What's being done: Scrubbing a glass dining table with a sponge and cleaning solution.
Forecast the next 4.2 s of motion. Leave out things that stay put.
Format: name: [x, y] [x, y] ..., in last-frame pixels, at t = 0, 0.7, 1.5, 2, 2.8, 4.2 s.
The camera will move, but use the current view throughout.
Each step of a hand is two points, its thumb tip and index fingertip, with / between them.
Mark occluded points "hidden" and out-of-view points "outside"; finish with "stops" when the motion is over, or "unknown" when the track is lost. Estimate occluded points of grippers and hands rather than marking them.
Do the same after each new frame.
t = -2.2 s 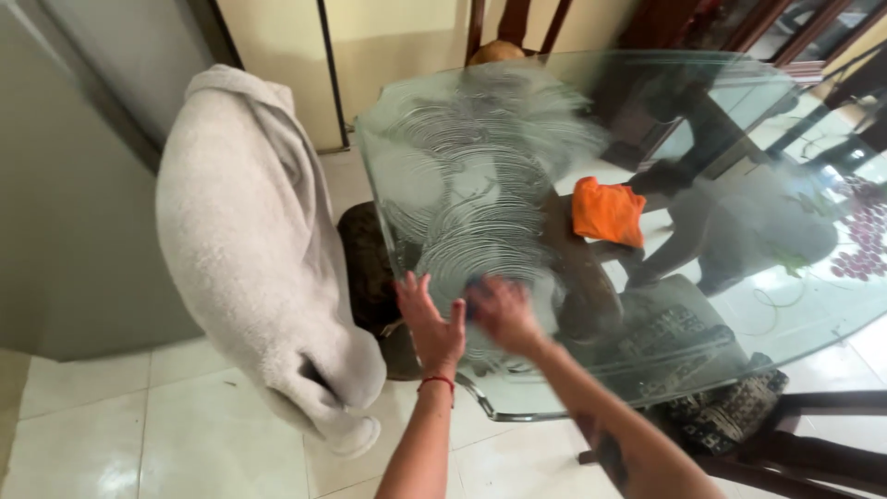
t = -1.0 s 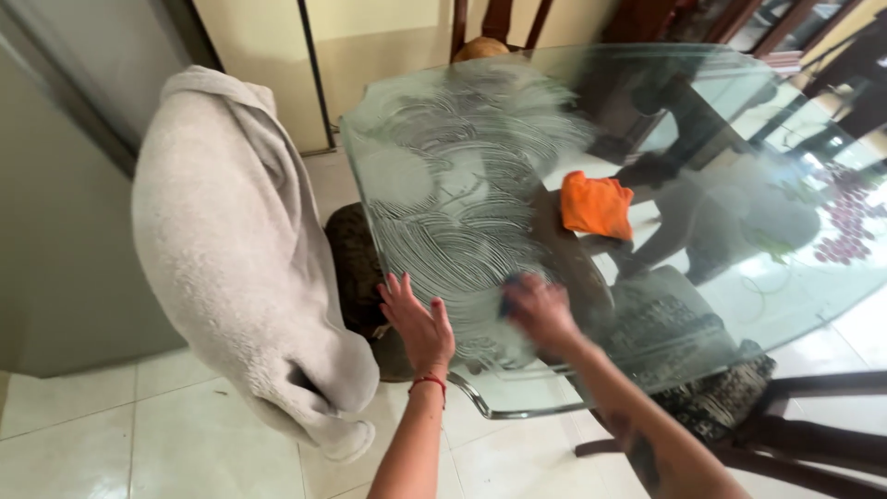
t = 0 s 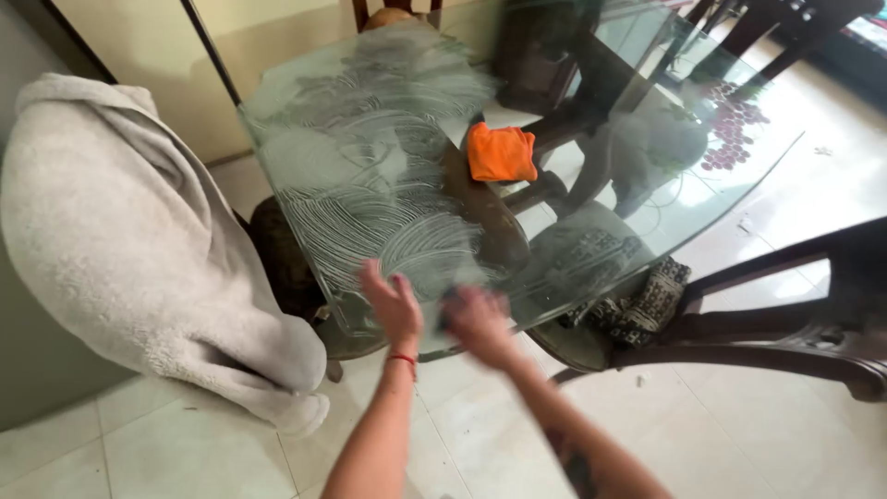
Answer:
blue sponge: [456, 309] [546, 248] [506, 284] [497, 262] [498, 195] [465, 193]
left hand: [399, 275]/[373, 260] [476, 264]/[448, 241] [487, 254]/[448, 230] [491, 247]/[452, 223] [488, 227]/[452, 204] [475, 195]/[442, 177]
right hand: [448, 332]/[445, 302] [528, 264]/[532, 241] [494, 308]/[488, 275] [477, 292]/[472, 262] [484, 216]/[487, 190] [460, 227]/[456, 201]

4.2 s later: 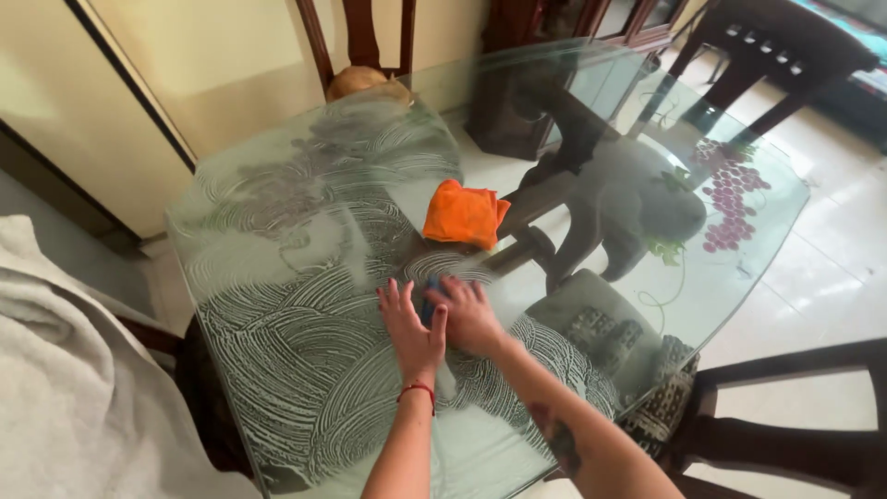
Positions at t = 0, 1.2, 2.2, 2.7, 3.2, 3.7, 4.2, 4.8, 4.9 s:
orange cloth: [464, 215] [465, 209] [376, 234] [266, 324] [344, 359] [348, 370] stops
light gray towel: [83, 388] [83, 388] [83, 388] [83, 388] [83, 388] [83, 388] [105, 392] [122, 387] [122, 382]
left hand: [445, 307]/[407, 281] [435, 278]/[398, 260] [413, 250]/[361, 234] [266, 304]/[270, 286] [328, 362]/[295, 341] [14, 414]/outside outside outside outside
right hand: [433, 327]/[427, 295] [450, 254]/[445, 232] [387, 193]/[367, 181] [286, 336]/[261, 269] [339, 381]/[320, 322] [96, 407]/[62, 365] [25, 457]/outside [12, 393]/outside [15, 378]/outside

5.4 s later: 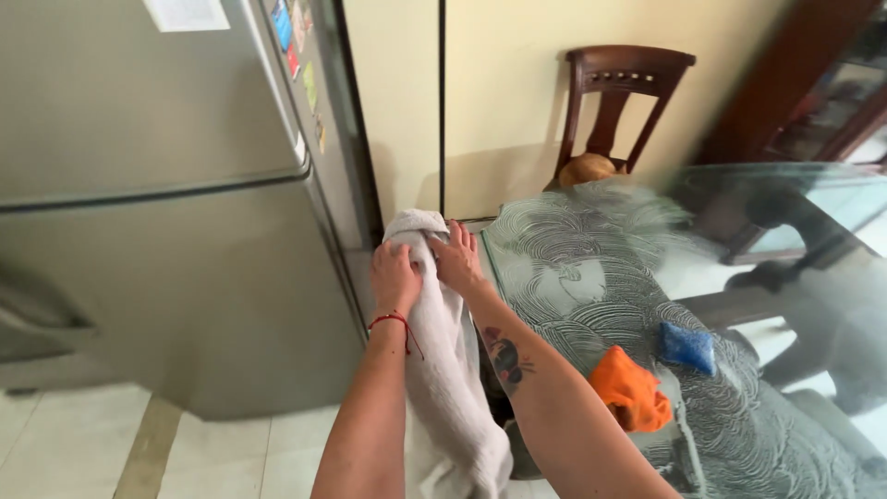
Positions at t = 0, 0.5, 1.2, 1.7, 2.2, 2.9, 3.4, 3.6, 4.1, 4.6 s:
light gray towel: [443, 353] [441, 370] [387, 442] outside outside hidden hidden hidden hidden hidden
left hand: [413, 264]/[407, 248] [408, 257]/[400, 237] [446, 375]/[399, 324] outside/[622, 462] unknown
right hand: [439, 261]/[430, 237] [410, 261]/[392, 238] [460, 356]/[475, 329] outside unknown

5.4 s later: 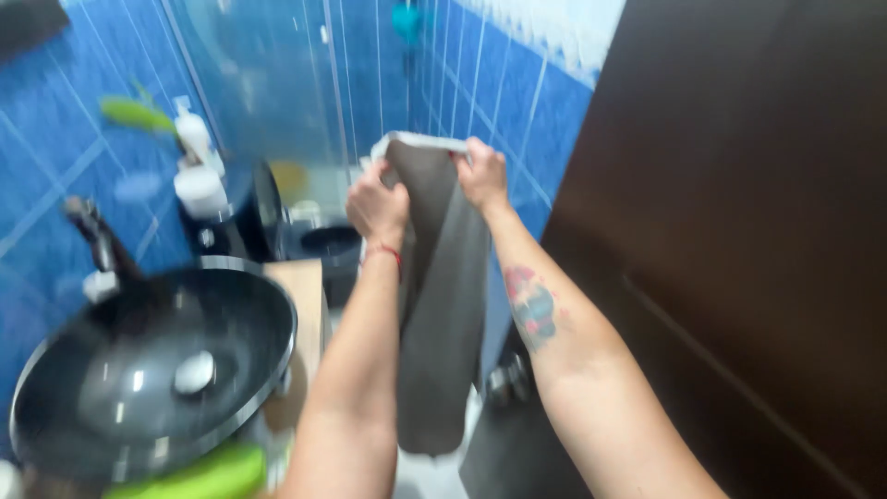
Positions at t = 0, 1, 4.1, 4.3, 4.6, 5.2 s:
light gray towel: [437, 291] [453, 131] outside outside outside outside
left hand: [393, 183]/[384, 160] [428, 22]/[432, 18] outside outside outside outside
right hand: [453, 148]/[460, 154] [459, 34]/[473, 8] outside unknown

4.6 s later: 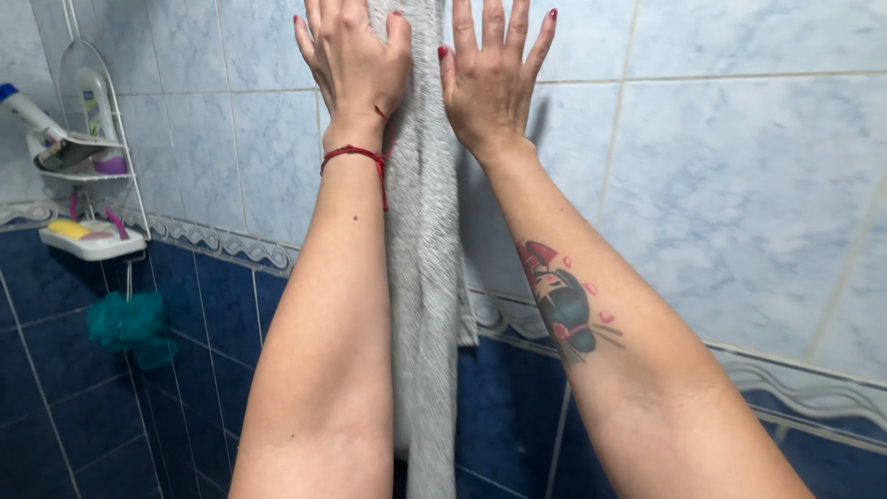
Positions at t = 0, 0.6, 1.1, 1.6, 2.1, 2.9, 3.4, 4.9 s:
light gray towel: [424, 249] [341, 257] [341, 257] hidden hidden hidden hidden hidden
left hand: [402, 12]/outside [477, 184]/[453, 122] [672, 241]/[665, 180] outside unknown
right hand: [444, 45]/outside [485, 192]/[492, 145] [678, 255]/[694, 208] outside unknown

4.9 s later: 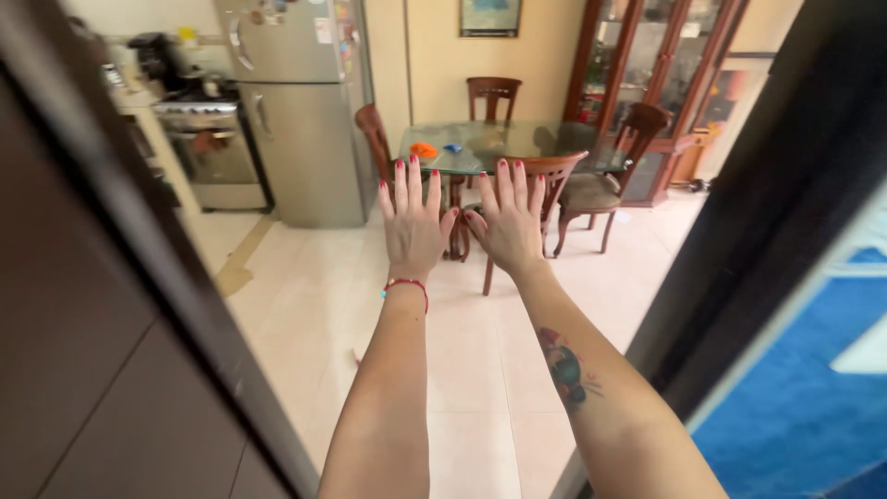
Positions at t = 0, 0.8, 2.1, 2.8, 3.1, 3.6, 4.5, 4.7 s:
blue sponge: [453, 148] [453, 148] [453, 148] [453, 148] [456, 149] [480, 149] stops
left hand: [453, 207]/[435, 168] [448, 130]/[436, 105] [445, 115]/[439, 102] [451, 135]/[447, 127] [455, 153]/[453, 148] [464, 150]/[459, 143] [467, 145]/[465, 141] [467, 144]/[466, 139]
right hand: [468, 210]/[485, 168] [452, 135]/[464, 109] [446, 116]/[455, 103] [452, 137]/[459, 128] [456, 154]/[457, 147] [479, 153]/[484, 147] stops

